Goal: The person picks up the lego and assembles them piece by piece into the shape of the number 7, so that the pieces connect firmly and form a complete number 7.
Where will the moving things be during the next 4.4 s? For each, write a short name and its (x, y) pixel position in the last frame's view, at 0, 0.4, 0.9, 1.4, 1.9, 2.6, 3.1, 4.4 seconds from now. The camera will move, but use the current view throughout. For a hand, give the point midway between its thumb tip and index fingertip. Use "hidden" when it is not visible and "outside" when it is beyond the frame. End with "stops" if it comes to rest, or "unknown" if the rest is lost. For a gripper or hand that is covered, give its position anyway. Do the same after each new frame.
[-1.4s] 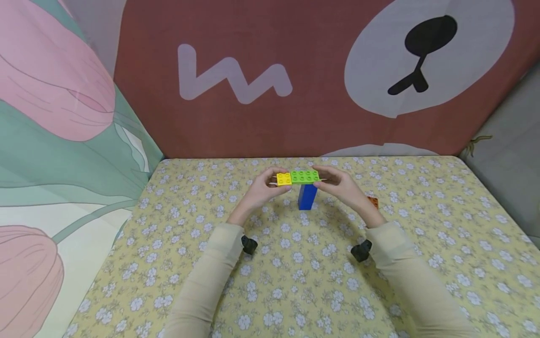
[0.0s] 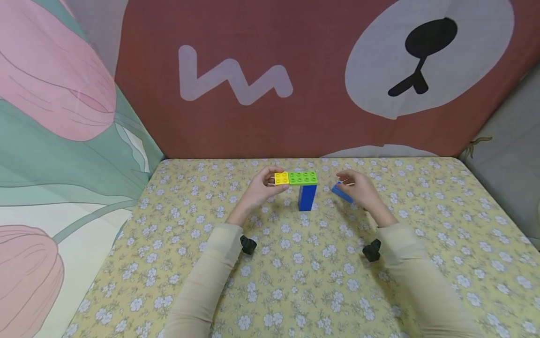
long light blue lego brick: (343, 192) (344, 190) (343, 191) (340, 171) (320, 161) (299, 171) (294, 173) (291, 174)
right hand: (340, 180) (347, 190) (350, 192) (346, 171) (327, 163) (307, 169) (303, 169) (298, 172)

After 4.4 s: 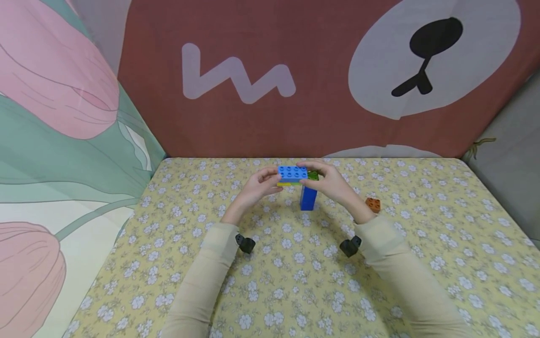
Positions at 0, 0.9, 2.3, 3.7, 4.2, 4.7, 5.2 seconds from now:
blue lego column with green top plate: (309, 192) (309, 192) (306, 203) (306, 203) (306, 203) (307, 202) (310, 192)
left hand: (284, 173) (283, 171) (284, 172) (291, 180) (292, 179) stops

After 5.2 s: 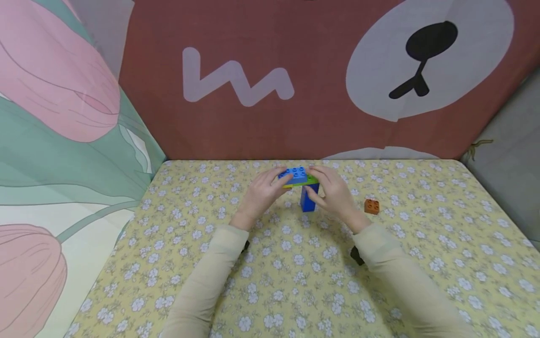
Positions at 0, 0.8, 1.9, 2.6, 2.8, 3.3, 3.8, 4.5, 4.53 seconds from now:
small orange-brown lego brick: (371, 207) (371, 207) (372, 196) (347, 169) (336, 168) (320, 171) (315, 173) stops
left hand: (294, 183) (293, 182) (294, 181) (287, 173) stops
right hand: (308, 178) (357, 187) (372, 196) (350, 169) (339, 167) (323, 169) (318, 172) (313, 169) (313, 169)

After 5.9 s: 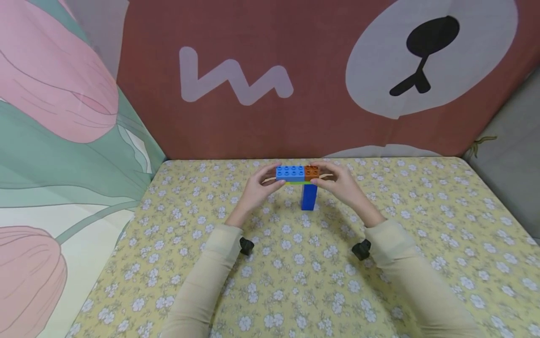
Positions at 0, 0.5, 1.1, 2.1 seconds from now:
blue lego column with green top plate: (309, 192) (309, 190) (306, 198) (307, 212)
small yellow lego plate: hidden hidden (283, 178) (280, 193)
long light blue lego brick: (290, 173) (290, 171) (289, 171) (287, 185)
small orange-brown lego brick: (312, 173) (312, 170) (310, 170) (305, 184)
left hand: (285, 172) (281, 171) (278, 171) (277, 186)
right hand: (312, 171) (318, 170) (315, 172) (311, 186)

